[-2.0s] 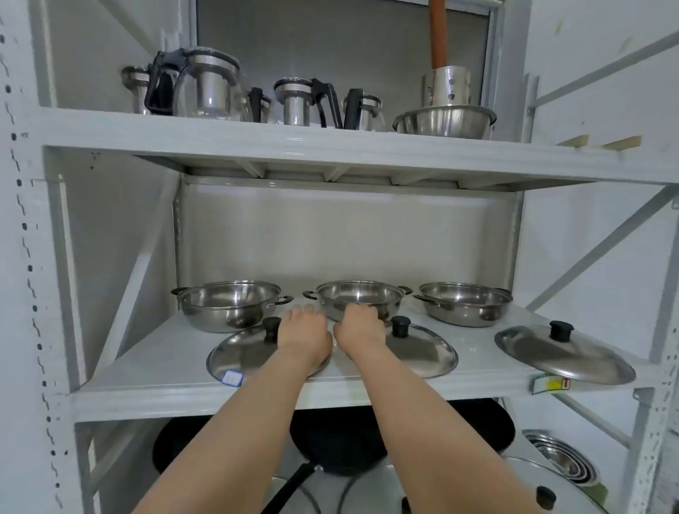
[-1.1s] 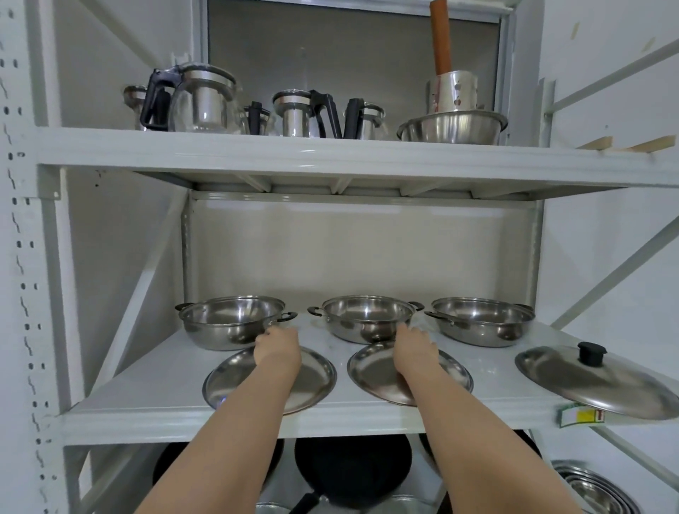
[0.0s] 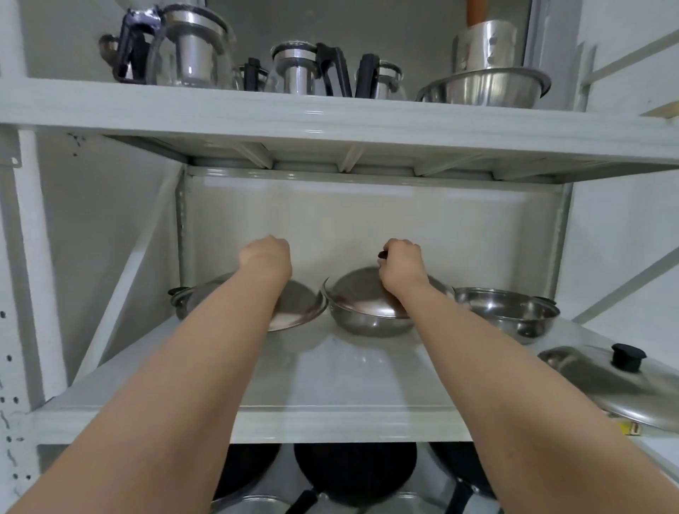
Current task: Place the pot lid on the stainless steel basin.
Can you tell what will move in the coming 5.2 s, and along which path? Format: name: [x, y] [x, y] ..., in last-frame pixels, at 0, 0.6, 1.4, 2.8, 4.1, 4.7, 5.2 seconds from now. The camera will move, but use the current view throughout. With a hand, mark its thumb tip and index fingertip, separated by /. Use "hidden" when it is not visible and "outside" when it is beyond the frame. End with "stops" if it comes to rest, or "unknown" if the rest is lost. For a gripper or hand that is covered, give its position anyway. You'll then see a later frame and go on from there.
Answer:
steel lid with black knob and sticker: [260, 300] [228, 290] [227, 290] [225, 290] [337, 287] stops
steel lid with black knob: [388, 293] [380, 290] [374, 297] stops
steel lid with black knob: [624, 386] [624, 386] [624, 386] [624, 386] [624, 386] [574, 403] [598, 325]
left hand: [268, 264]/[271, 253] [231, 268]/[238, 263] [230, 269]/[238, 263] [230, 271]/[237, 264] [465, 301]/[463, 290] [475, 312]/[469, 308] [480, 316]/[466, 308]
right hand: [388, 257]/[389, 252] [382, 265]/[386, 261] [371, 274]/[376, 271] [374, 275]/[378, 270] [497, 299]/[499, 295] [614, 345]/[607, 343] [632, 284]/[652, 291]

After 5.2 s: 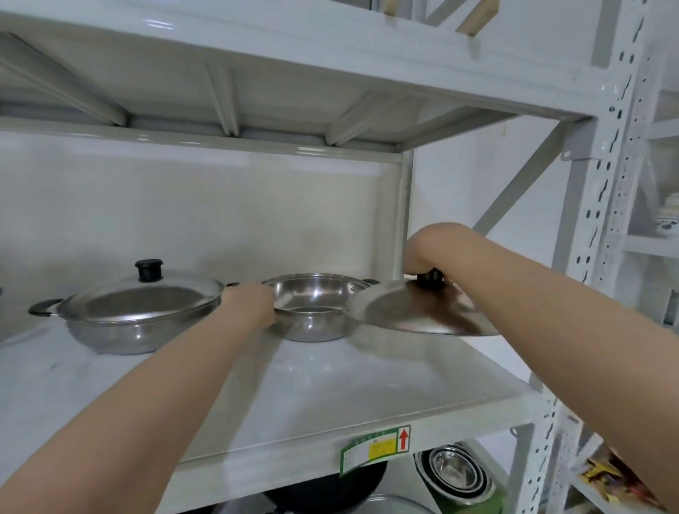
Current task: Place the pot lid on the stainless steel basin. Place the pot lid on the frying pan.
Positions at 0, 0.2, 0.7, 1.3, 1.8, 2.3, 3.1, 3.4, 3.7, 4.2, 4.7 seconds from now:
steel lid with black knob: [426, 306] [388, 287] [322, 279] [313, 290] [314, 292] [316, 291] [318, 286] [318, 286] [318, 286] [318, 286] hidden
left hand: [274, 311]/[265, 301] [264, 310]/[253, 303] [253, 300]/[248, 298] [242, 301]/[241, 310] [247, 302]/[247, 303] [258, 308]/[254, 298] [257, 317]/[253, 312] [217, 323]/[222, 318] [9, 417]/[37, 387] outside outside
right hand: [418, 261]/[430, 270] [375, 247]/[388, 254] [322, 249]/[325, 247] [311, 260]/[314, 256] [309, 263]/[312, 255] [310, 263]/[315, 258] [297, 278]/[306, 268] [234, 293]/[243, 287] [62, 368]/[60, 361] outside outside

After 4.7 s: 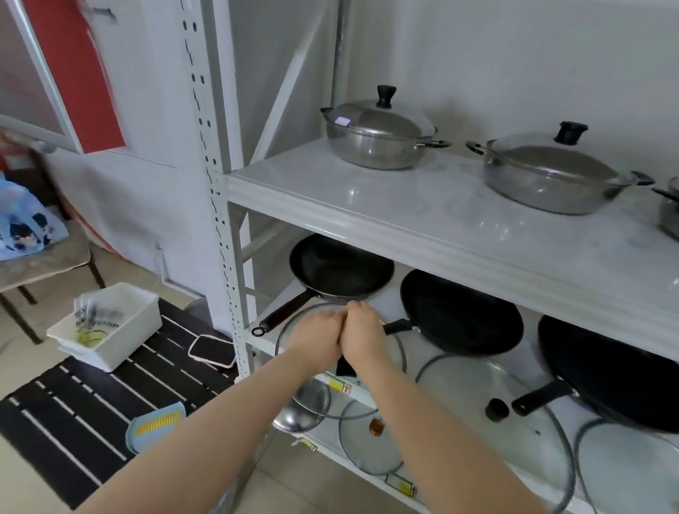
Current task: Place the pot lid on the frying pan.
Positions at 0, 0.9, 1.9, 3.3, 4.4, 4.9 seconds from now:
glass lid with black stand handle: [339, 360] [339, 360] [336, 377] [324, 419] [378, 368] [386, 350]
left hand: [338, 333]/[344, 327] [283, 332]/[292, 295] [273, 339]/[287, 300] [261, 338]/[278, 316] [271, 316]/[274, 314] [284, 311]/[274, 314]
right hand: [353, 316]/[347, 315] [338, 347]/[343, 332] [339, 357]/[341, 352] [332, 365]/[334, 358] [377, 319]/[381, 317] [394, 303]/[392, 299]

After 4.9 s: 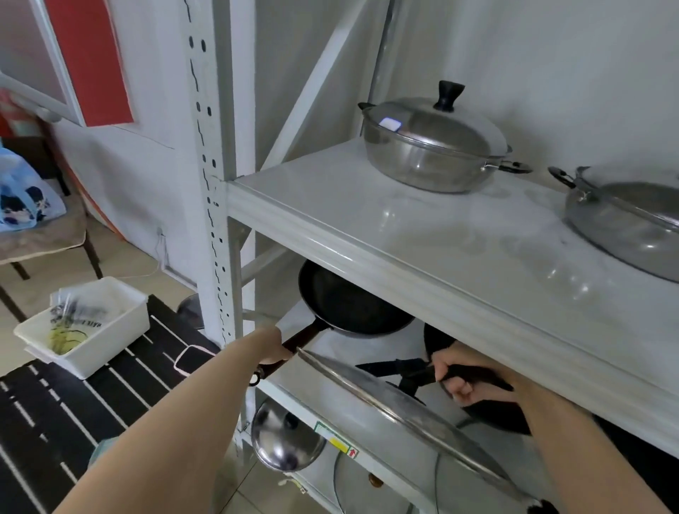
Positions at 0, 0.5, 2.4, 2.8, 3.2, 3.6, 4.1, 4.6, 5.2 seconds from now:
glass lid with black stand handle: [408, 419] [406, 392] [349, 296] stops
glass lid with brown knob: [499, 482] [499, 482] [499, 482] [499, 482] [499, 482] [499, 482] outside outside outside
left hand: [286, 351]/[274, 351] [283, 362]/[279, 353] [279, 370]/[277, 351] [302, 369]/[302, 341] [390, 446]/[393, 413] [382, 384]/[380, 354] [385, 377]/[378, 367] [384, 390]/[383, 384] [372, 400]/[376, 395]
right hand: [434, 376]/[433, 373] [434, 362]/[403, 361] [340, 273]/[338, 279] [357, 300]/[367, 299] [442, 418]/[441, 426] [533, 505]/[538, 495] outside/[526, 499] outside [495, 478]/[509, 495]

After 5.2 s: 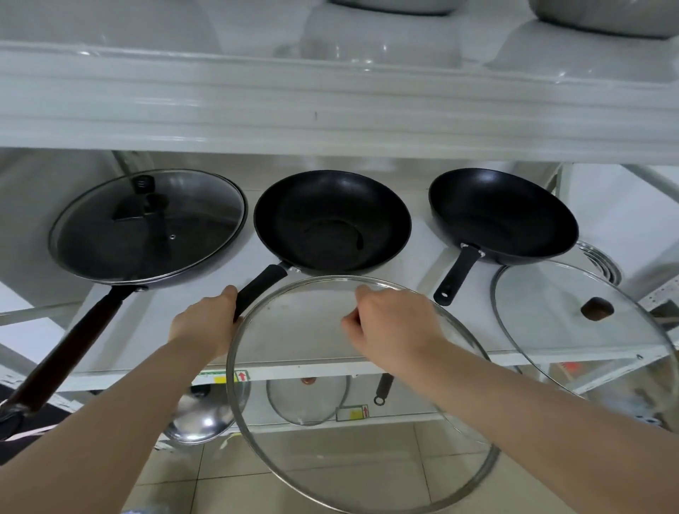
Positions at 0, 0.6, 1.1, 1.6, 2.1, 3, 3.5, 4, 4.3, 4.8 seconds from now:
glass lid with brown knob: [363, 394] [339, 273] [344, 224] stops
glass lid with dark brown knob: [586, 334] [586, 334] [586, 334] [586, 334] [586, 334] [605, 333] [593, 334] [620, 367] [643, 356] [630, 273]
left hand: [224, 314]/[226, 306] [241, 303]/[239, 304] [255, 288]/[254, 284] [259, 290]/[254, 284] [298, 304]/[281, 267] [466, 304]/[452, 287] [458, 285]/[446, 278] [458, 273]/[448, 276] [452, 277]/[447, 276] [454, 280]/[451, 279]
right hand: [355, 304]/[371, 310] [342, 215]/[358, 227] [330, 180]/[350, 195] [316, 185]/[340, 192] [334, 214]/[345, 213] [607, 303]/[611, 293] [582, 298]/[590, 300] [588, 323]/[610, 329] [609, 309]/[634, 310] [601, 229]/[612, 228]

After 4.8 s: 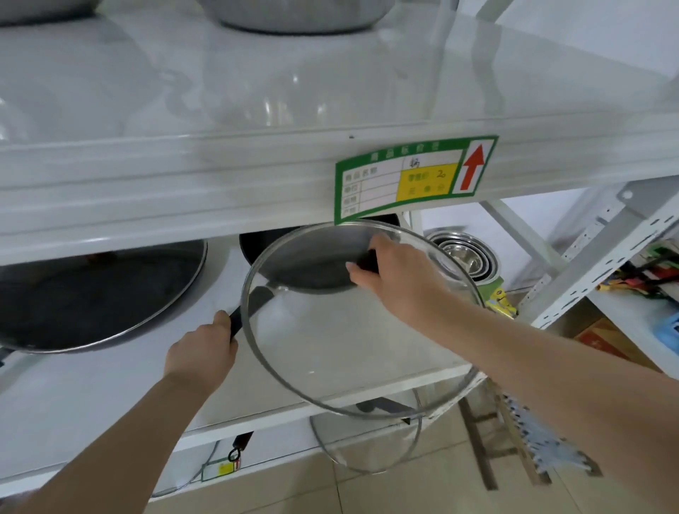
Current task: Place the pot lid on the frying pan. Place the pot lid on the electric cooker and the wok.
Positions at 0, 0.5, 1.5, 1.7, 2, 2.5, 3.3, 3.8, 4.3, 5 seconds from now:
glass lid with dark brown knob: [364, 318] [337, 254] [321, 233] [322, 235] [319, 236] [280, 249] hidden hidden hidden hidden
left hand: [229, 332]/[224, 332] [218, 343]/[221, 324] [221, 350]/[226, 328] [222, 348]/[228, 329] [228, 347]/[228, 331] [194, 367]/[188, 338] outside outside [37, 483]/[27, 458] [26, 477]/[28, 459]
right hand: [347, 261]/[372, 254] [330, 220]/[340, 221] [313, 214]/[332, 191] [313, 215]/[330, 189] [314, 221]/[332, 182] [175, 342]/[170, 332] outside outside [20, 472]/[20, 471] [150, 433]/[161, 411]

